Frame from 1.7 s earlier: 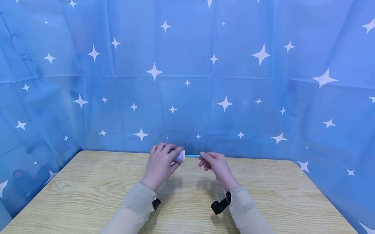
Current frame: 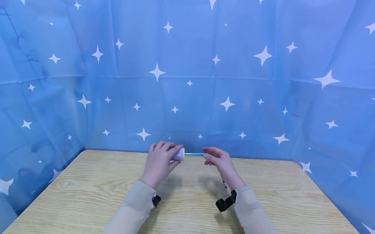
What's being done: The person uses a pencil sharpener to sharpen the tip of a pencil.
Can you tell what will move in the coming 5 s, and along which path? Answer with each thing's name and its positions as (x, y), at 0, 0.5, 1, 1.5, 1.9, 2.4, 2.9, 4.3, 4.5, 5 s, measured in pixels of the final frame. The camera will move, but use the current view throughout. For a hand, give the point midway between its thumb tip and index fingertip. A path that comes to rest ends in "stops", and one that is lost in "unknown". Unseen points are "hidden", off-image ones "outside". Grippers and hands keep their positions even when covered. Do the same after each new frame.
right hand: (208, 152) (207, 153) (207, 154) (208, 156) (211, 158) (208, 151) (205, 153) (200, 157) stops

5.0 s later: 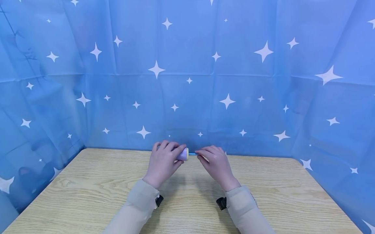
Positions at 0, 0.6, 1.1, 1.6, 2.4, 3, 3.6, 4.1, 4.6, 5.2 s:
purple pencil sharpener with yellow end: (182, 154) (182, 154) (182, 154) (182, 154) (175, 150) (173, 149) stops
light blue pencil: (197, 154) (197, 154) (197, 154) (197, 155) (198, 152) (208, 148) (220, 153) (229, 159) (235, 167) (235, 170)
left hand: (189, 154) (189, 155) (189, 154) (188, 154) (183, 151) (179, 149) stops
right hand: (200, 156) (201, 156) (201, 156) (201, 156) (207, 153) (215, 150) (227, 155) (235, 162) (241, 168) (240, 172)

